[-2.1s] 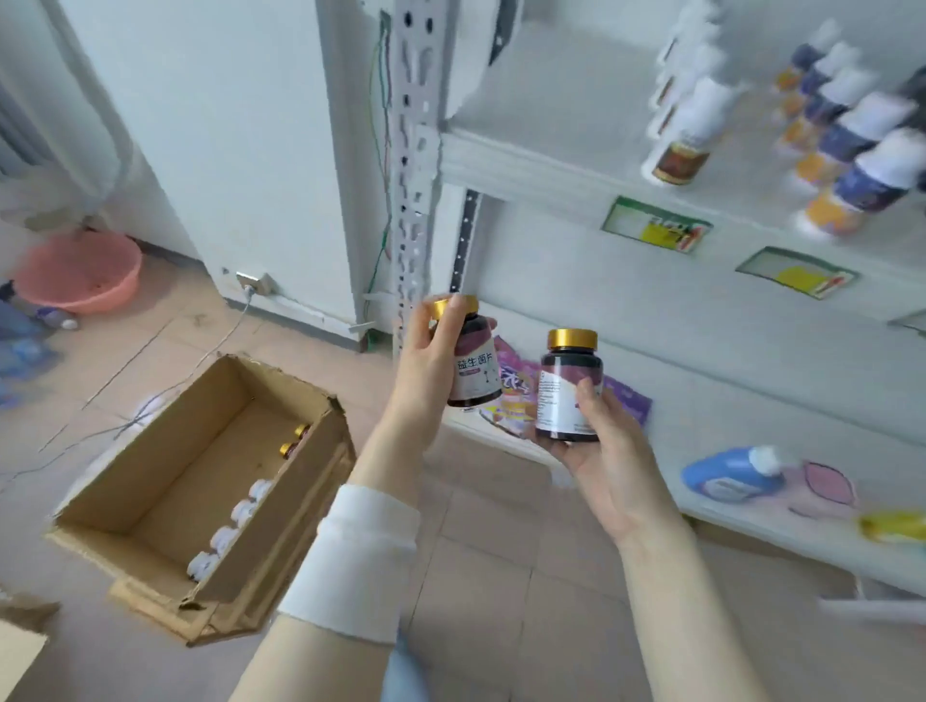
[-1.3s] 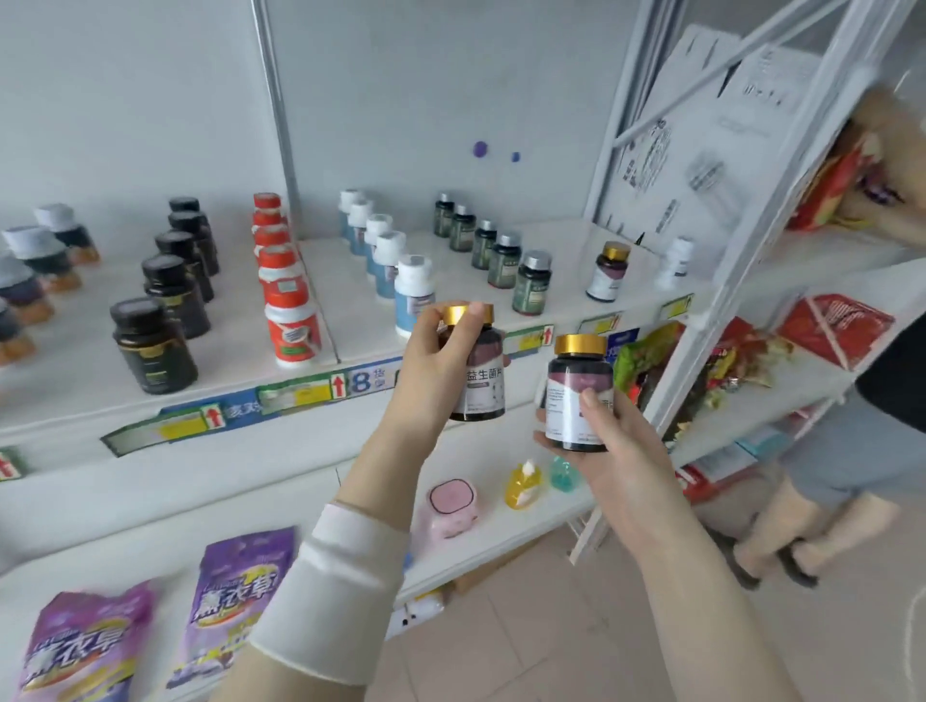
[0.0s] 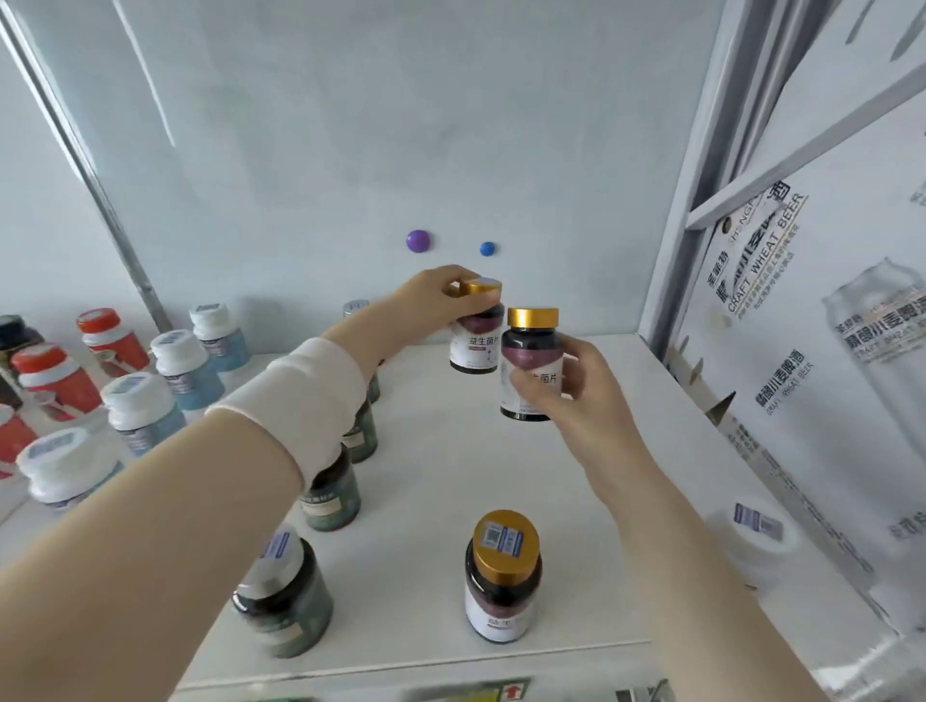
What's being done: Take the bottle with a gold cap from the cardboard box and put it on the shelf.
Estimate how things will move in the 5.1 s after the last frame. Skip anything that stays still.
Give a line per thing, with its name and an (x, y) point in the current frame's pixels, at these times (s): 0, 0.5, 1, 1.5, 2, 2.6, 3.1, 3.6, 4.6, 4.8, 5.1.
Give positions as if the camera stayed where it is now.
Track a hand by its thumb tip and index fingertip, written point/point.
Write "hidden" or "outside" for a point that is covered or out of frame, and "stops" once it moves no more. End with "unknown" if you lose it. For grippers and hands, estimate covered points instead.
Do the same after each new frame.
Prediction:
dark bottle with gold cap: (531, 363) (488, 369) (484, 360) (482, 361) hidden hidden hidden hidden hidden hidden hidden
left hand: (497, 292)/(489, 291) (490, 322)/(476, 315) (494, 319)/(484, 303) (486, 302)/(470, 284) (232, 415)/(231, 360) unknown
right hand: (511, 368)/(539, 330) (472, 382)/(494, 349) (468, 378)/(493, 342) (478, 351)/(509, 317) (347, 416)/(379, 342) unknown

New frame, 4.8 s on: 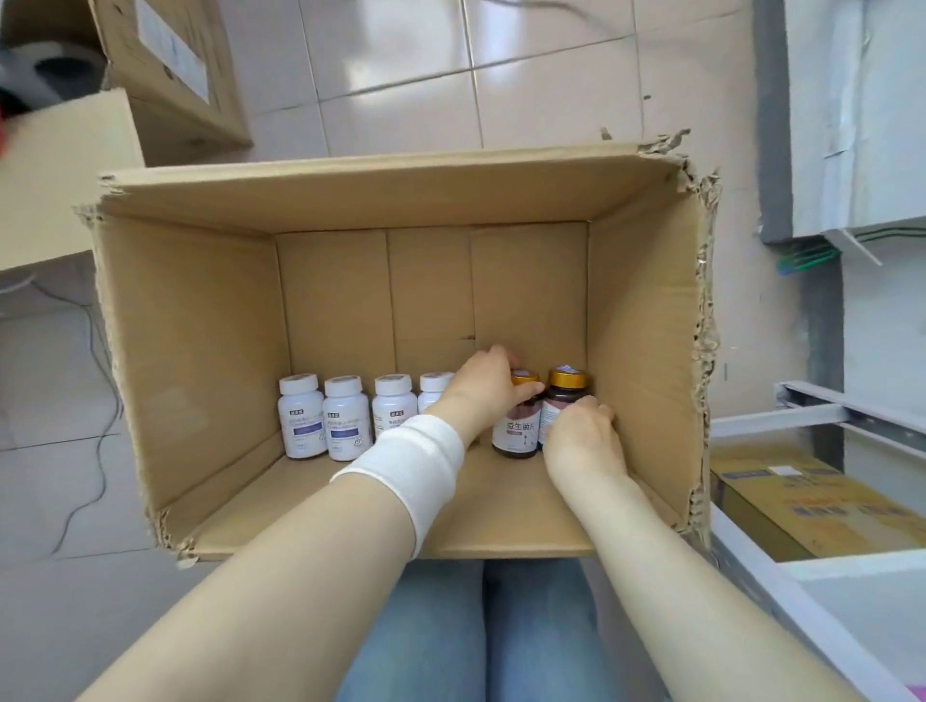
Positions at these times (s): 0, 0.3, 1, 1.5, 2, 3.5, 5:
dark bottle with gold cap: (517, 415) (504, 402) hidden hidden hidden hidden hidden
dark bottle with gold cap: (563, 402) (549, 406) outside hidden hidden hidden hidden
left hand: (539, 381)/(510, 359) (523, 364)/(494, 344) (269, 321)/(325, 277) unknown
right hand: (561, 419)/(589, 406) (538, 416)/(577, 394) outside unknown

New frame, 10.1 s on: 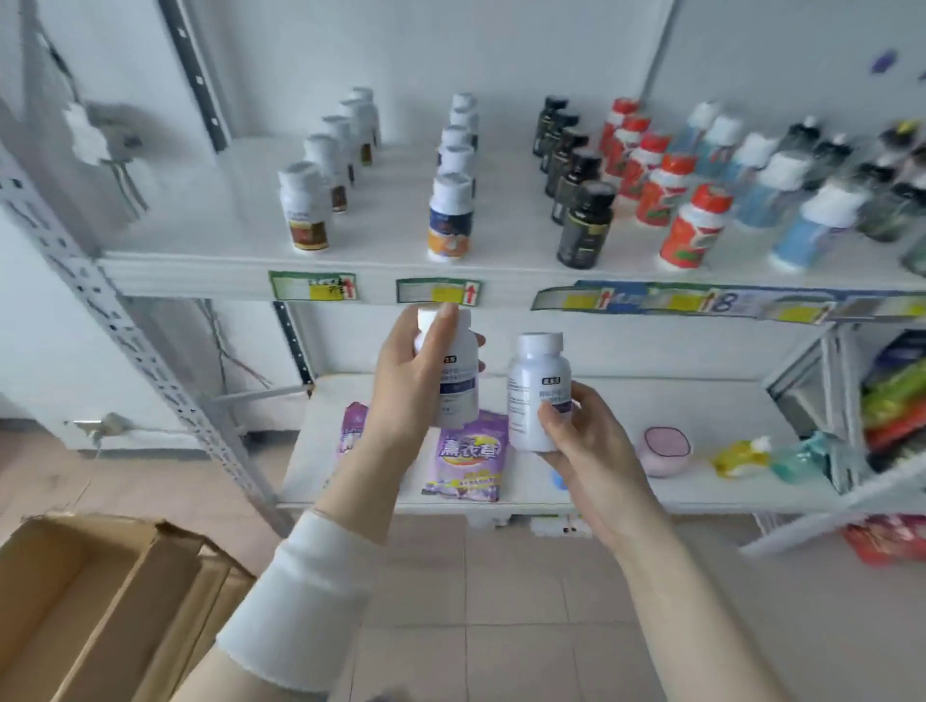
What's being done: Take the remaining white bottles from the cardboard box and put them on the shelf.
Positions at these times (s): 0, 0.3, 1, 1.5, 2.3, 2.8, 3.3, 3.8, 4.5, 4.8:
white bottle with blue label: (450, 368) (743, 254) outside outside outside outside outside outside hidden hidden
white bottle with blue label: (538, 391) (826, 308) outside outside outside outside outside outside hidden hidden
left hand: (453, 301)/(460, 323) (790, 177)/(767, 212) outside outside outside outside outside outside outside outside
right hand: (525, 414)/(534, 387) (806, 322)/(800, 306) outside outside outside outside outside outside (288, 573)/(225, 522) (114, 601)/(79, 573)

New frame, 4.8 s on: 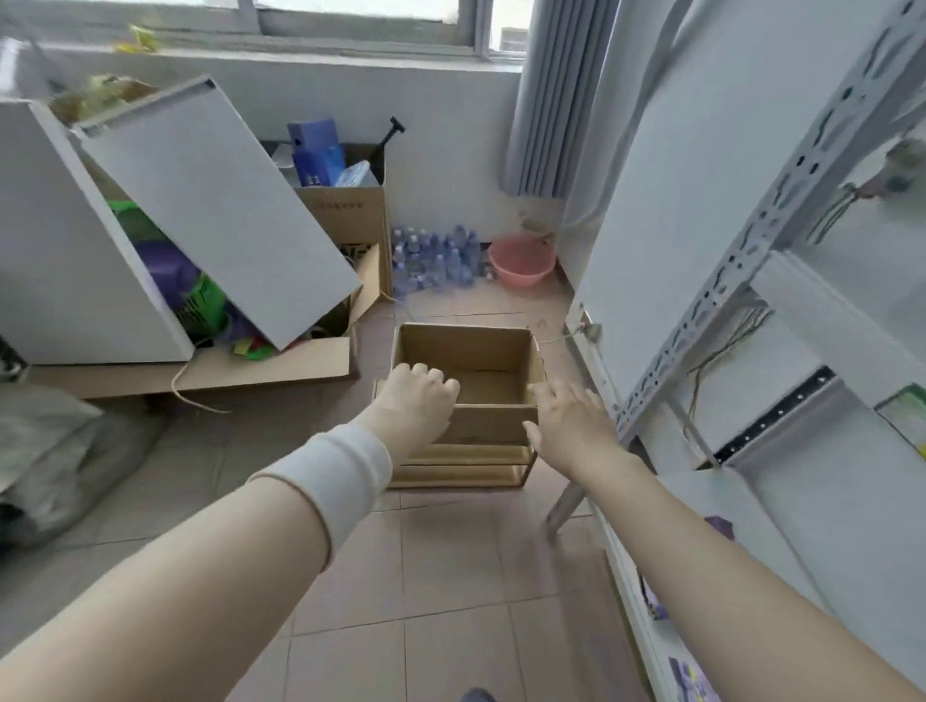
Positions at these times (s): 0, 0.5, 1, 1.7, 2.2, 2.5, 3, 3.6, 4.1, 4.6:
white bottle with blue label: hidden hidden (409, 366) (413, 423) (422, 425) (425, 395) (473, 306) (739, 331) hidden hidden
white bottle with blue label: hidden (428, 412) (428, 412) (433, 424) (461, 420) (477, 398) (524, 328) (796, 451) hidden hidden
left hand: (449, 403)/(445, 382) (409, 361)/(409, 357) (412, 372)/(414, 373) (425, 408)/(416, 408) (434, 419)/(418, 415) (435, 381)/(428, 387) (485, 286)/(484, 292) (801, 301)/(788, 319) unknown
right hand: (523, 413)/(531, 382) (467, 364)/(471, 352) (444, 372)/(449, 370) (426, 419)/(437, 430) (447, 420)/(470, 423) (467, 397)/(479, 402) (510, 322)/(528, 332) (763, 436)/(798, 443) unknown

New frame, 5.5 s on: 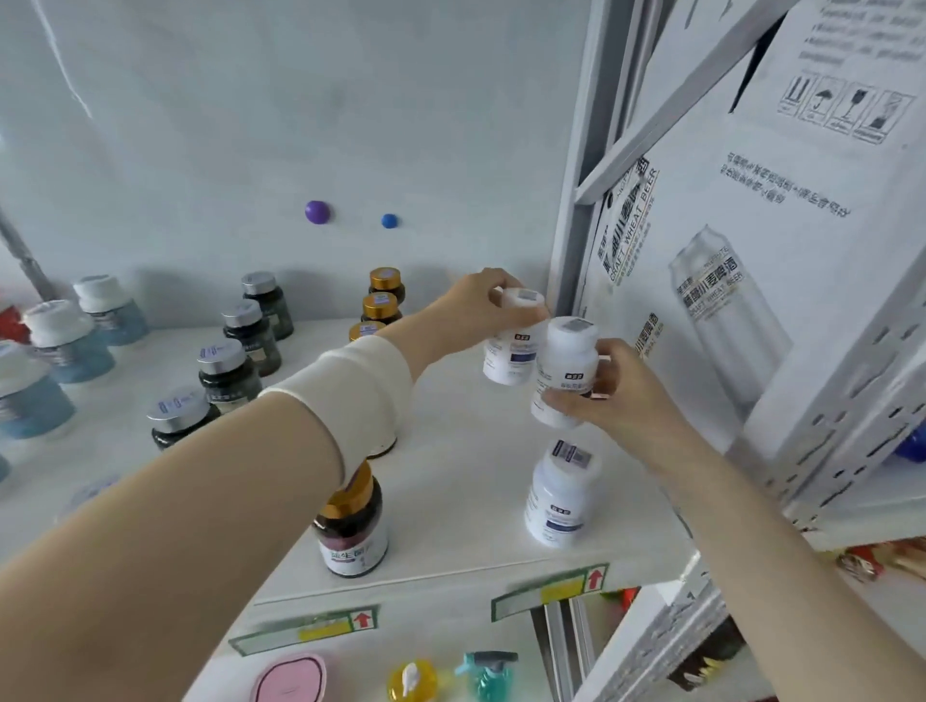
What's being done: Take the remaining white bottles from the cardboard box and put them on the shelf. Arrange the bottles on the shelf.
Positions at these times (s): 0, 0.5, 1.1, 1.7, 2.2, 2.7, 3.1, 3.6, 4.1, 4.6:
dark bottle with gold cap: (365, 331) (365, 331) (365, 331) (365, 331) (365, 331) (365, 331) (365, 331) (376, 351) (368, 361) (357, 360)
dark bottle with gold cap: (383, 444) (383, 444) (383, 444) (383, 444) (383, 444) (383, 444) (383, 444) (368, 409) (370, 420) (359, 419)
white bottle with blue label: (512, 337) (510, 358) (511, 356) (515, 355) (504, 361) stops
white bottle with blue label: (564, 372) (525, 407) stops
left hand: (546, 306)/(528, 297) (534, 352)/(520, 328) (523, 354)/(516, 326) (530, 359)/(522, 324) (444, 322)/(442, 296) (308, 332)/(332, 297) (356, 358)/(358, 313) (378, 357)/(379, 332) (371, 365)/(378, 334) (327, 361)/(348, 314)
right hand: (539, 397)/(567, 351) (499, 440)/(532, 387) (519, 446)/(530, 398) (518, 444)/(527, 393) (524, 364)/(529, 302) (418, 351)/(411, 301) (365, 418)/(387, 360) (357, 432)/(381, 397) (365, 442)/(381, 405) (384, 423)/(397, 365)

